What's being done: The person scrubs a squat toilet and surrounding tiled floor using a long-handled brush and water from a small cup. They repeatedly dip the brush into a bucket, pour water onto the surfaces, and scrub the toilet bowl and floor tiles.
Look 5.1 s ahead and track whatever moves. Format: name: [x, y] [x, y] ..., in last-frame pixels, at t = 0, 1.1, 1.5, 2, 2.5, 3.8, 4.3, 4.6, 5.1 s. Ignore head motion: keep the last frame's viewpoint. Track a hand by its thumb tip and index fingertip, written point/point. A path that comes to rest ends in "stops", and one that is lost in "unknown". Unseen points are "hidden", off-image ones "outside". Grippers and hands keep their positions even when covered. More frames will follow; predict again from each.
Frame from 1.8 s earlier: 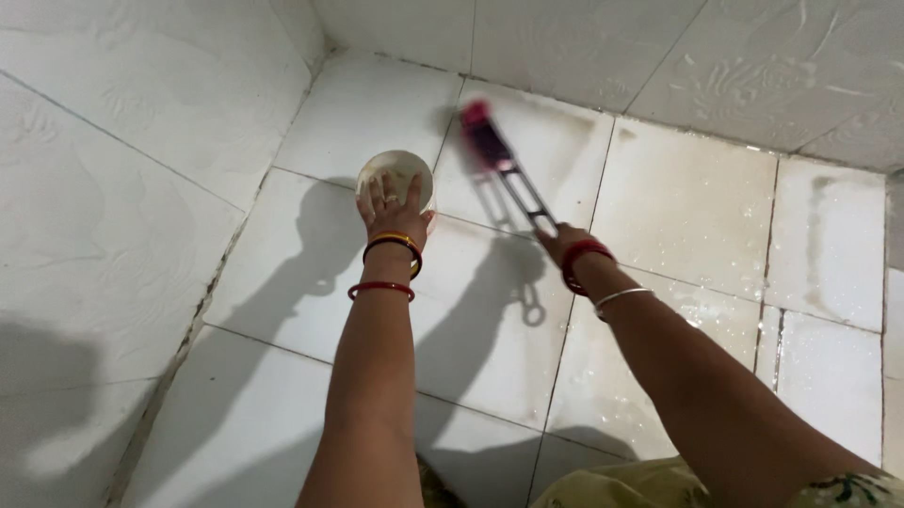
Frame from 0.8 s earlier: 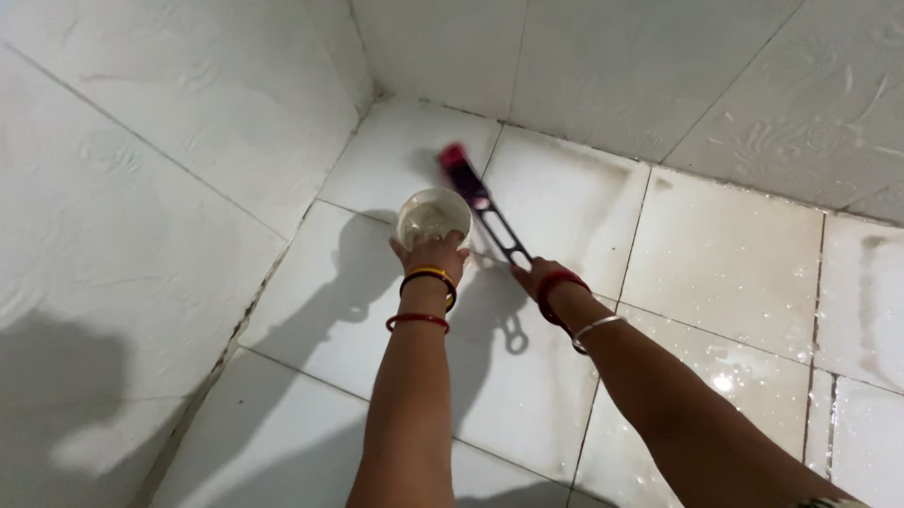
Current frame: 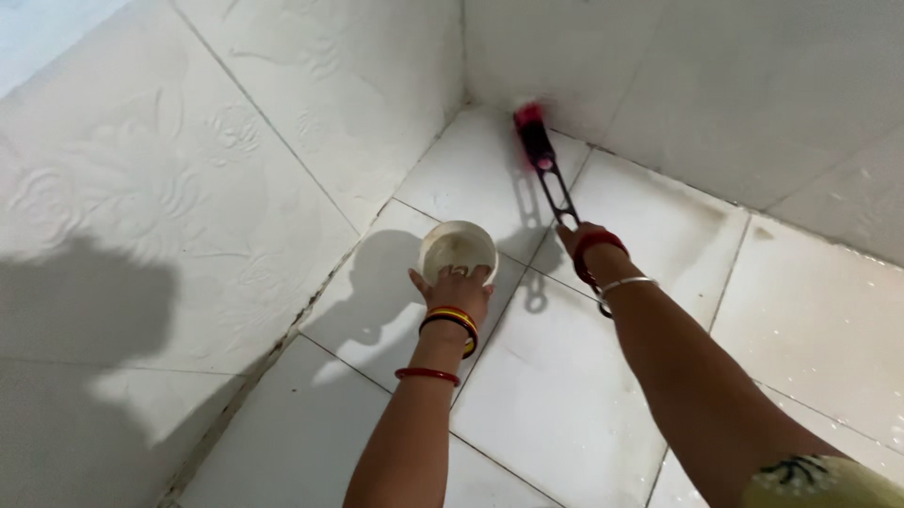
white plastic cup with printed label: [458, 253] [453, 245] [433, 275] [468, 344] [411, 286] [407, 284] [440, 302] [435, 297] [440, 290]
long-handled purple brush with pink bristles: [549, 175] [634, 218] [484, 300] [509, 281] [636, 276] [506, 276] [518, 290] [520, 289] [530, 296]
left hand: [489, 287]/[484, 274] [483, 282]/[477, 268] [441, 312]/[446, 304] [495, 316]/[468, 298] [441, 314]/[426, 318] [438, 317]/[432, 315] [471, 335]/[461, 331] [471, 334]/[462, 332] [474, 323]/[467, 322]
right hand: [561, 227]/[581, 247] [626, 270]/[646, 288] [519, 349]/[533, 346] [519, 322]/[543, 320] [612, 321]/[635, 334] [533, 333]/[557, 344] [538, 344]/[562, 355] [543, 347]/[565, 358] [556, 355]/[578, 367]

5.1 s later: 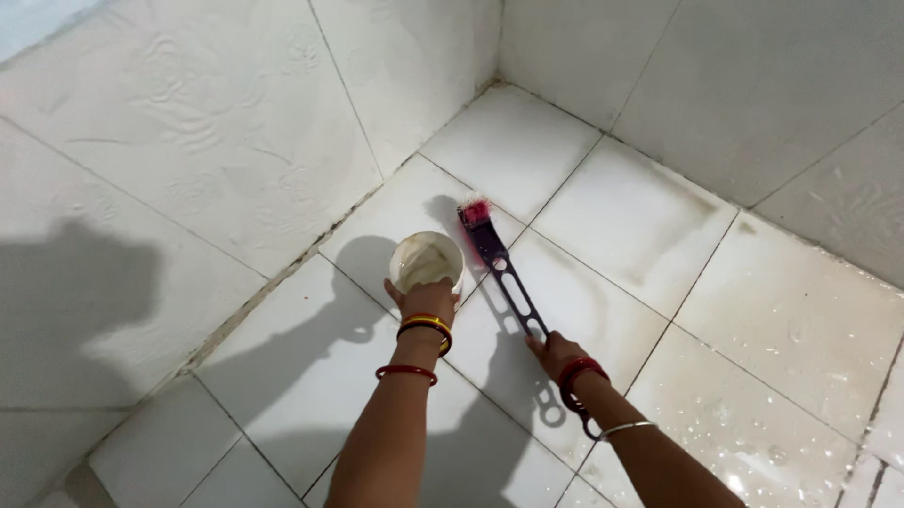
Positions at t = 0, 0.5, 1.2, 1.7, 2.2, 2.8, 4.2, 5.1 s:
white plastic cup with printed label: [427, 264] [438, 247] [348, 298] [309, 319] [312, 312] [273, 317] [256, 324] [284, 283]
long-handled purple brush with pink bristles: [510, 282] [522, 285] [509, 297] [415, 322] [505, 268] [433, 260] [354, 295] [394, 295]
left hand: [454, 297]/[448, 295] [464, 280]/[456, 281] [359, 335]/[361, 326] [338, 362]/[320, 298] [332, 352]/[331, 284] [284, 360]/[298, 296] [269, 308]/[266, 269] [314, 304]/[296, 247]
right hand: [527, 336]/[548, 353] [540, 341]/[561, 353] [521, 354]/[545, 358] [426, 382]/[453, 384] [499, 316]/[525, 335] [429, 313]/[457, 326] [368, 350]/[394, 342] [428, 347]/[457, 342]

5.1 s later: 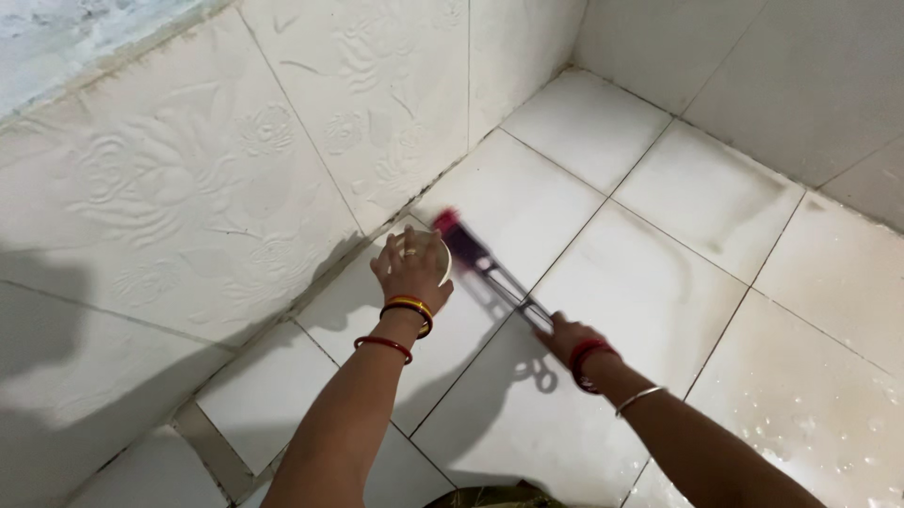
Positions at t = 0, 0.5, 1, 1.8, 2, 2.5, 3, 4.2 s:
long-handled purple brush with pink bristles: [501, 281] [501, 246] [495, 252] [493, 251] [492, 249] [493, 253] stops
right hand: [542, 327]/[562, 325] [519, 297]/[540, 303] [515, 308]/[535, 314] [512, 308]/[533, 316] [511, 306]/[532, 315] [513, 312]/[534, 317] [512, 323]/[534, 328] [517, 315]/[536, 318]

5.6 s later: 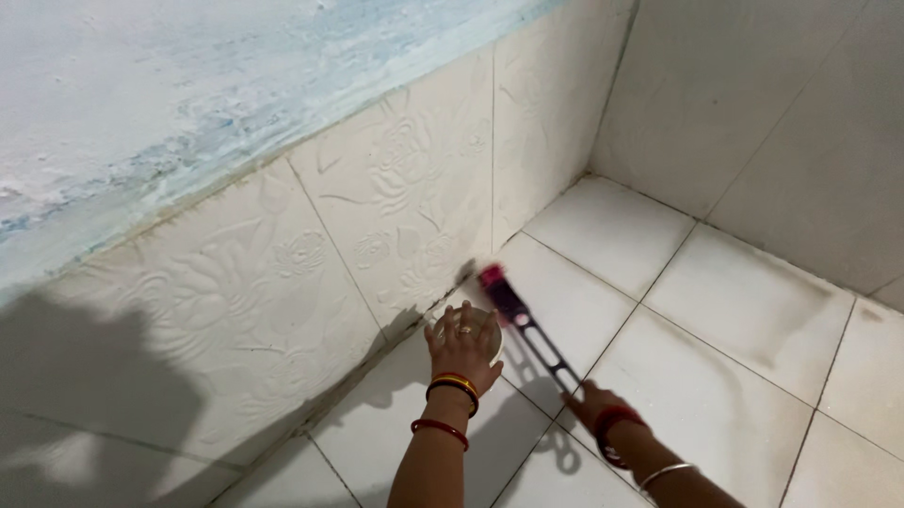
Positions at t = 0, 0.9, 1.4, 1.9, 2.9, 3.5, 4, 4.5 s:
long-handled purple brush with pink bristles: [534, 337] [529, 341] [529, 339] [531, 337] [529, 338] [598, 323] [592, 322] [590, 322]
right hand: [569, 392]/[590, 392] [559, 400]/[582, 405] [557, 400]/[581, 405] [560, 397]/[583, 405] [557, 395]/[579, 401] [606, 379]/[629, 392] stops

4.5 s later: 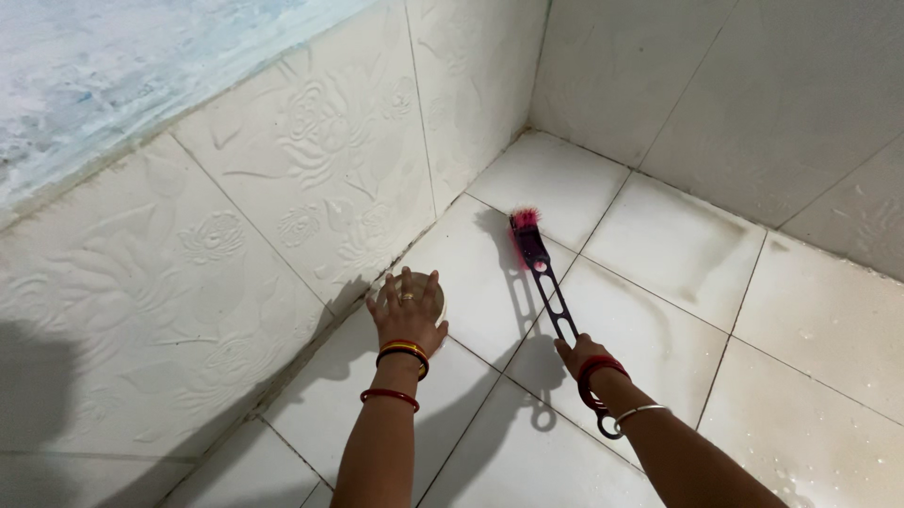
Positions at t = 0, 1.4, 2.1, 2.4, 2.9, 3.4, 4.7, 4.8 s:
white plastic cup with printed label: [414, 299] [415, 299] [423, 291] [427, 283] [423, 282] [421, 272] [416, 296] [423, 277]
long-handled purple brush with pink bristles: [547, 284] [542, 285] [507, 303] [581, 283] [562, 292] [562, 279] [557, 297] [560, 277]
left hand: [443, 325]/[434, 273] [444, 323]/[433, 270] [457, 313]/[444, 264] [460, 310]/[448, 259] [455, 314]/[442, 260] stops
right hand: [557, 340]/[581, 349] [548, 343]/[571, 349] [535, 358]/[557, 359] [579, 338]/[600, 349] [570, 349]/[593, 357] [568, 344]/[592, 351] [562, 316]/[582, 311] [564, 328]/[581, 319]

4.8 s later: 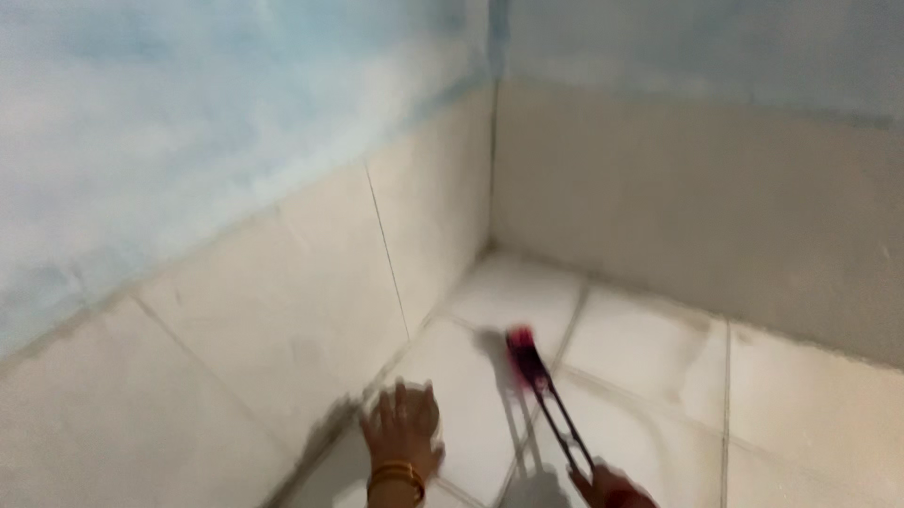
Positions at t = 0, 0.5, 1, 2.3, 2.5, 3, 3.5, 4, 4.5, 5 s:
white plastic cup with printed label: [410, 415] [415, 399] [415, 405] [421, 383] [425, 375] [432, 374] [515, 407] [529, 414] [546, 444] [565, 383]
long-handled purple brush with pink bristles: [549, 401] [546, 395] [535, 407] [561, 391] [492, 412] [569, 381] [470, 389] [488, 444] [605, 417] [666, 432]
left hand: [442, 447]/[428, 387] [445, 434]/[435, 374] [444, 437]/[435, 374] [449, 411]/[437, 357] [453, 404]/[443, 351] [462, 403]/[443, 371] [498, 354]/[476, 375] [536, 362]/[509, 364] [573, 406]/[543, 403] [596, 426]/[590, 411]
right hand: [561, 458]/[578, 446] [563, 462]/[588, 477] [564, 469]/[587, 476] [562, 445]/[584, 461] [534, 469]/[557, 471] [574, 437]/[598, 457] [526, 464]/[537, 456] [527, 495]/[547, 495] [618, 489]/[643, 504] [666, 502]/outside

